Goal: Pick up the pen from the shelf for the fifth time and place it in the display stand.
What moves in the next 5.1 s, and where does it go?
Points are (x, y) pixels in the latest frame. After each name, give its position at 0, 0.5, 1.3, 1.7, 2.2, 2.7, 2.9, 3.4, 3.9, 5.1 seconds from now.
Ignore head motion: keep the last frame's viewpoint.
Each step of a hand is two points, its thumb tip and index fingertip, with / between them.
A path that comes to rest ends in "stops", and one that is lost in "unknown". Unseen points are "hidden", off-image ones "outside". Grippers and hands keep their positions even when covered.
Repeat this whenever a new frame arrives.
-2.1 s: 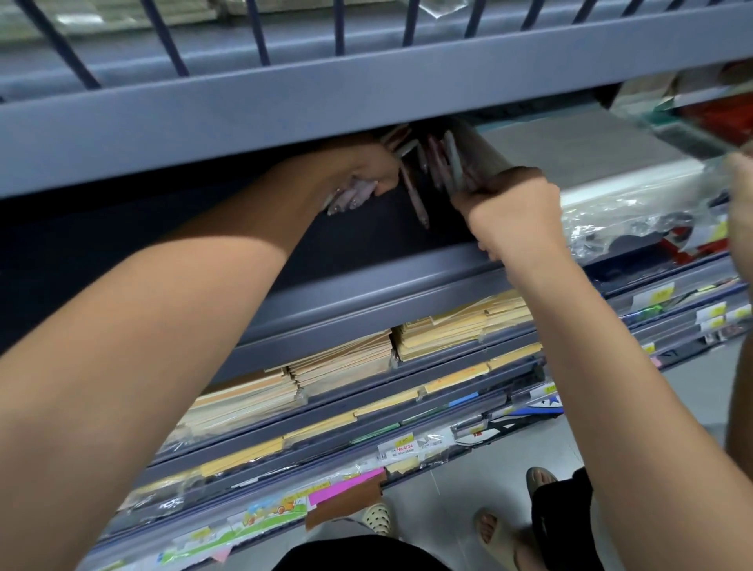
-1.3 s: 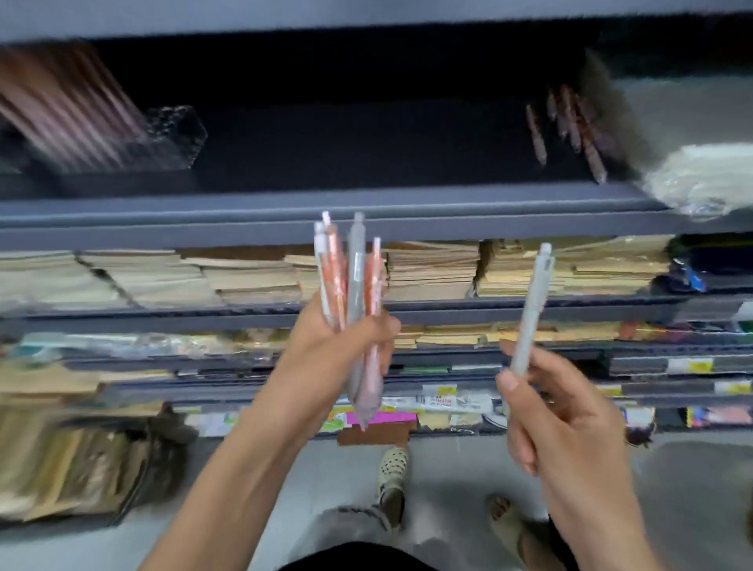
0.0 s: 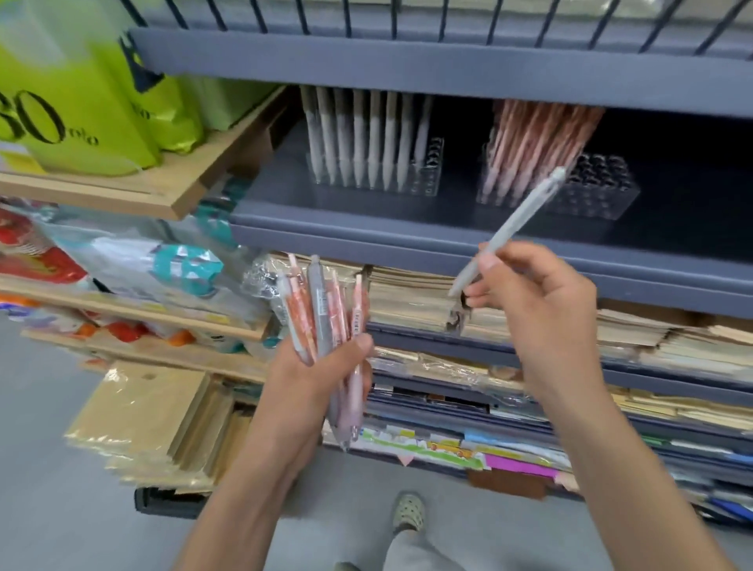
bunch of pink and grey pens: (328, 347) (314, 264) (303, 253) (300, 248) (309, 249) (402, 270) (440, 276) (477, 266) (468, 268) (462, 276)
light grey pen: (508, 231) (458, 129) (425, 138) (422, 141) stops
pink patterned pen: hidden hidden hidden (325, 247) (342, 243) (455, 268) (526, 238) (693, 143) (591, 153) (610, 151)
light grey pen: hidden hidden hidden hidden hidden hidden hidden (493, 271) (486, 273) (506, 262)
grey pen: (322, 330) (307, 250) (298, 241) (299, 235) (305, 234) (402, 255) (438, 261) (474, 251) (463, 253) (463, 265)
left hand: (370, 342)/(363, 350) (347, 266)/(345, 247) (334, 255)/(333, 241) (333, 251)/(338, 241) (343, 248)/(344, 237) (447, 268)/(438, 255) (483, 275)/(473, 261) (512, 261)/(521, 265) (503, 264)/(494, 252) (504, 273)/(502, 261)
right hand: (487, 257)/(478, 251) (449, 140)/(450, 135) (426, 141)/(426, 143) (419, 140)/(429, 144) (423, 147)/(429, 150) (463, 218)/(460, 228) (544, 191)/(539, 200) (676, 150)/(685, 146) (594, 136)/(595, 123) (528, 224)/(521, 225)

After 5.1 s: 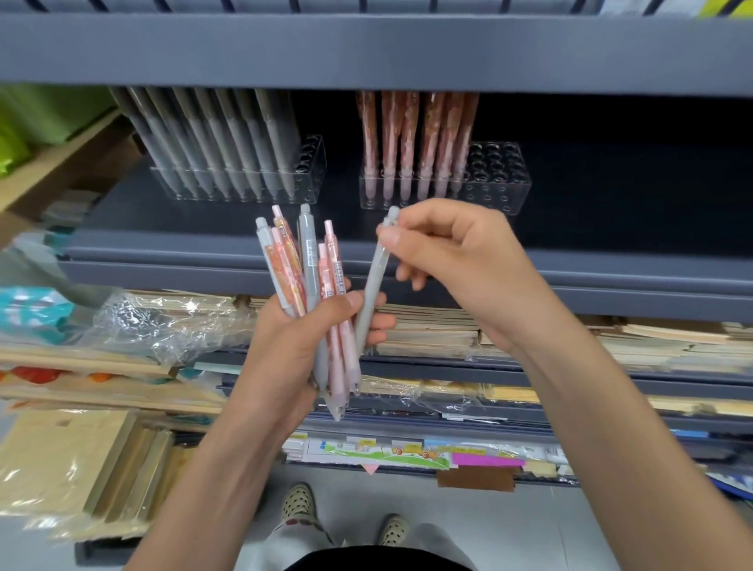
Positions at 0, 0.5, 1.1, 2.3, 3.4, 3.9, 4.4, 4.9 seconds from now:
bunch of pink and grey pens: (313, 308) (230, 302) (166, 267) (154, 261) (337, 309) (328, 312) (324, 314) (308, 312)
light grey pen: (374, 283) (310, 240) (326, 108) (308, 129) stops
pink patterned pen: (342, 304) (258, 289) (200, 251) (210, 250) (551, 146) (485, 140) (468, 147) (466, 150)
grey pen: (313, 294) (230, 288) (167, 254) (157, 256) (347, 299) (330, 297) (330, 299) (317, 296)
left hand: (365, 299)/(362, 285) (279, 287)/(274, 281) (208, 260)/(215, 267) (190, 247)/(204, 237) (383, 280)/(378, 297) (354, 292)/(349, 288) (364, 297)/(356, 290) (357, 299)/(359, 303)
right hand: (385, 238)/(382, 239) (294, 256)/(299, 254) (317, 114)/(325, 119) (286, 140)/(263, 138) (542, 167)/(540, 151) (499, 122)/(492, 129) (471, 144)/(474, 134) (469, 164)/(459, 151)

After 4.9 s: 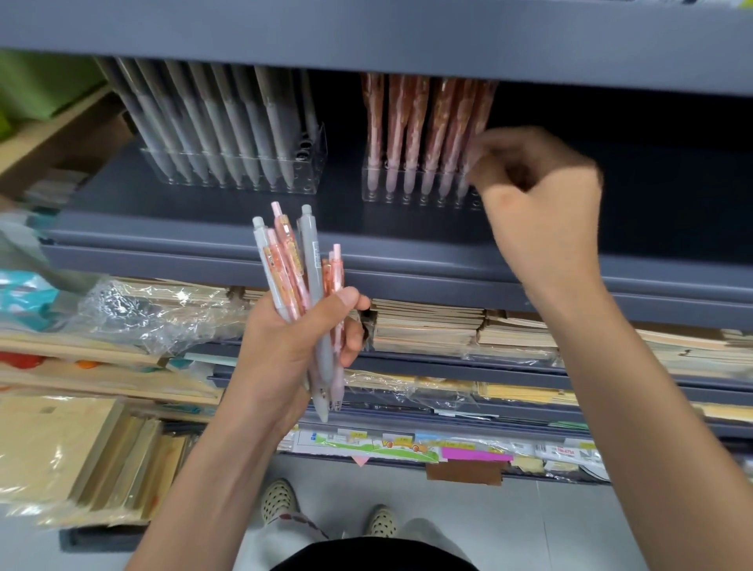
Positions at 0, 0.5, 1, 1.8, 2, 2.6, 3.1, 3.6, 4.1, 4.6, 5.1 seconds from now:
bunch of pink and grey pens: (306, 308) (293, 297) (328, 284) (351, 303) (335, 308) (328, 311) (388, 309) (402, 316) (395, 325) (371, 333) (352, 332)
pink patterned pen: (338, 324) (330, 299) (403, 241) (504, 118) (489, 131) (492, 130) (492, 130) (492, 130) (492, 130) hidden hidden
pink patterned pen: hidden hidden hidden (397, 294) (382, 295) (373, 296) (441, 305) (503, 264) (601, 141) (502, 130) (495, 132)
grey pen: (315, 292) (308, 280) (344, 275) (369, 296) (355, 299) (345, 300) (406, 302) (419, 310) (416, 315) (391, 324) (379, 321)
left hand: (357, 295)/(359, 300) (345, 286)/(349, 280) (376, 271)/(387, 279) (396, 288)/(396, 281) (380, 294)/(378, 283) (365, 287)/(381, 281) (434, 301)/(449, 300) (446, 309)/(455, 323) (443, 299)/(431, 308) (386, 309)/(400, 326) (379, 301)/(383, 308)
right hand: (479, 158)/(469, 145) (343, 242)/(342, 236) (414, 228)/(411, 221) (532, 83)/(533, 56) (513, 100)/(515, 63) (565, 130)/(545, 113) (449, 276)/(447, 266) (536, 212)/(521, 203) (588, 151)/(594, 140) (523, 93)/(524, 81) (507, 105)/(510, 98)

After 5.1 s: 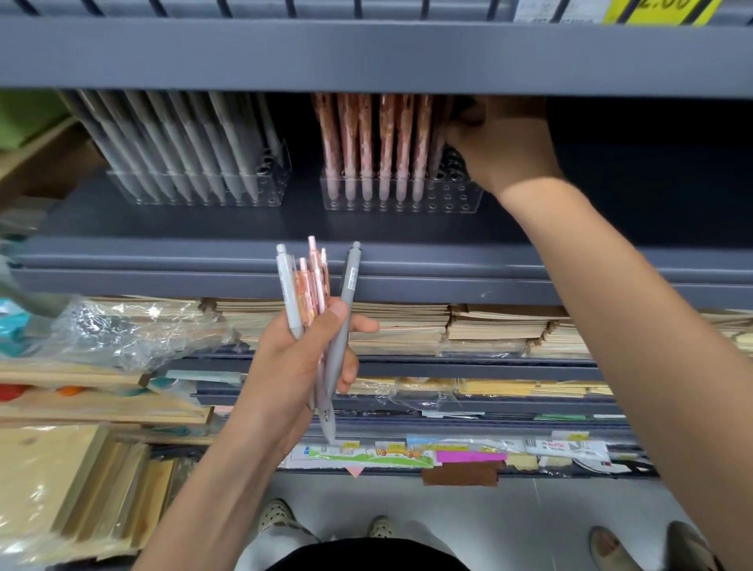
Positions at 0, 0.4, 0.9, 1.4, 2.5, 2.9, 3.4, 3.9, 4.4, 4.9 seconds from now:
bunch of pink and grey pens: (315, 333) (330, 332) (282, 332) (166, 317) (112, 322) (126, 332) (250, 343) (320, 330) (338, 329) (322, 336)
grey pen: (342, 321) (364, 317) (340, 271) (280, 142) (275, 136) (263, 133) (263, 133) hidden hidden hidden
pink patterned pen: (320, 312) (337, 311) (290, 310) (169, 286) (110, 293) (124, 302) (315, 258) (524, 143) (451, 139) (440, 142)
white pen: hidden hidden hidden hidden hidden hidden hidden hidden (351, 353) (333, 366)
pink patterned pen: hidden hidden hidden (161, 315) (109, 317) (119, 331) (255, 339) (325, 319) (342, 321) (324, 328)
white pen: hidden hidden hidden (143, 299) (85, 301) (98, 313) (237, 323) (304, 305) (323, 307) (308, 314)
left hand: (338, 302)/(346, 309) (371, 309)/(377, 320) (313, 306)/(336, 321) (187, 286)/(223, 306) (140, 290)/(166, 302) (158, 294)/(165, 317) (292, 309)/(298, 326) (345, 294)/(348, 316) (366, 294)/(377, 302) (335, 293)/(367, 323)
right hand: (449, 113)/(453, 107) (399, 243)/(401, 256) (350, 235)/(341, 233) (275, 144)/(253, 140) (275, 121)/(295, 116) (216, 207)/(215, 222) (338, 230)/(334, 231) (520, 150)/(517, 141) (456, 120)/(460, 122) (445, 129)/(451, 131)

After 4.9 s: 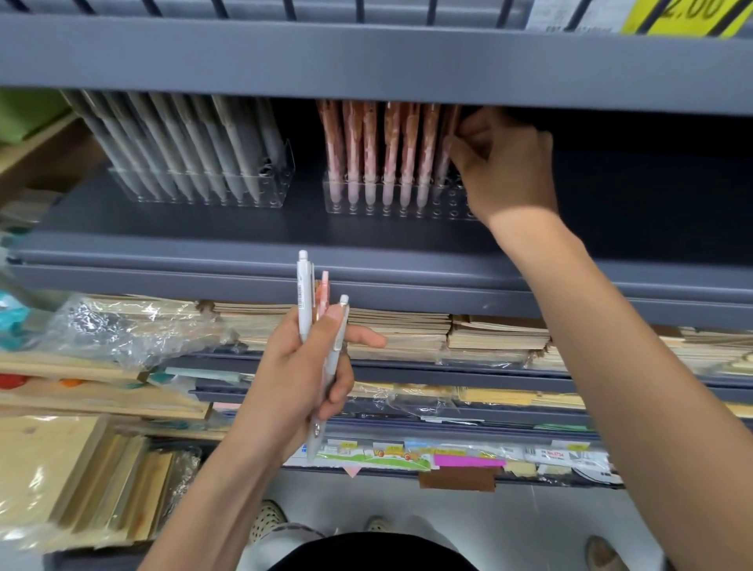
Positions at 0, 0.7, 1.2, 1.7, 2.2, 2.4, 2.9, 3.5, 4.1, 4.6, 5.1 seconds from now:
bunch of pink and grey pens: (319, 344) (286, 342) (237, 332) (155, 299) (120, 301) (117, 298) (112, 296) hidden hidden hidden hidden
white pen: (328, 377) (303, 370) (290, 305) (242, 216) (257, 130) (263, 135) stops
pink patterned pen: (321, 336) (293, 350) (251, 348) (176, 305) (145, 306) (141, 304) (139, 300) (222, 283) (371, 254) (427, 230) (514, 143)
white pen: (306, 320) (271, 316) (228, 316) (143, 286) (108, 287) (107, 285) (101, 284) (182, 287) (305, 305) (337, 305) (335, 313)
left hand: (333, 300)/(366, 331) (308, 308)/(311, 319) (266, 309)/(287, 321) (179, 274)/(204, 273) (141, 284)/(178, 270) (140, 283)/(167, 279) (130, 283)/(159, 297) (200, 286)/(245, 283) (327, 307)/(356, 302) (361, 304)/(386, 297) (340, 305)/(353, 321)
right hand: (453, 134)/(459, 136) (356, 263)/(357, 268) (312, 250)/(314, 244) (232, 227)/(224, 217) (268, 114)/(248, 123) (258, 109)/(273, 120) (262, 121)/(271, 115) (230, 235)/(235, 238) (362, 268)/(363, 263) (416, 240)/(417, 222) (523, 137)/(539, 126)

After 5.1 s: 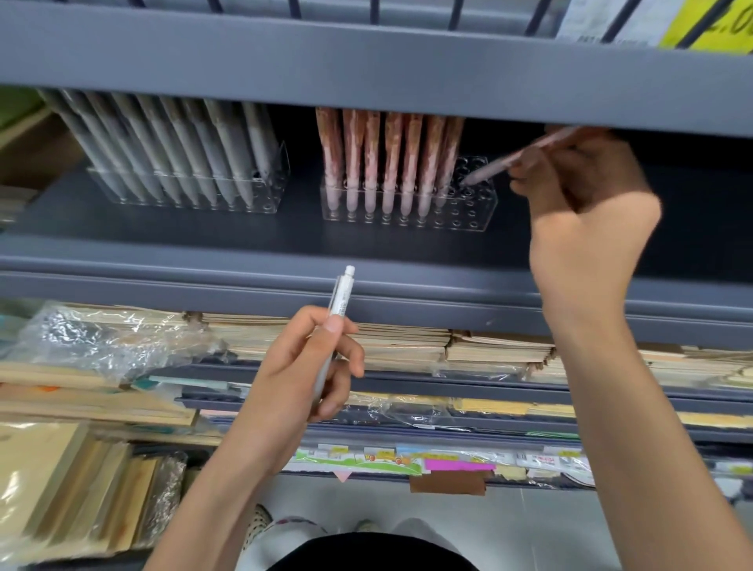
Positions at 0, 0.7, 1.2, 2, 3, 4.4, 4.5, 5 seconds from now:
pink patterned pen: (524, 154) (461, 161) (450, 165) stops
white pen: (332, 330) (322, 343) (281, 337) (228, 275) (260, 139) (258, 146) stops
left hand: (337, 321)/(351, 337) (312, 332)/(344, 337) (271, 342)/(294, 328) (210, 314)/(213, 289) (172, 277)/(176, 240) (164, 273)/(174, 239) (162, 270)/(175, 243) (220, 375)/(248, 384)
right hand: (535, 149)/(552, 138) (462, 155)/(467, 152) (455, 153)/(466, 155) (229, 267)/(226, 259) (251, 123)/(275, 133) (261, 162)/(272, 145) (260, 168)/(271, 153) (476, 396)/(463, 387)

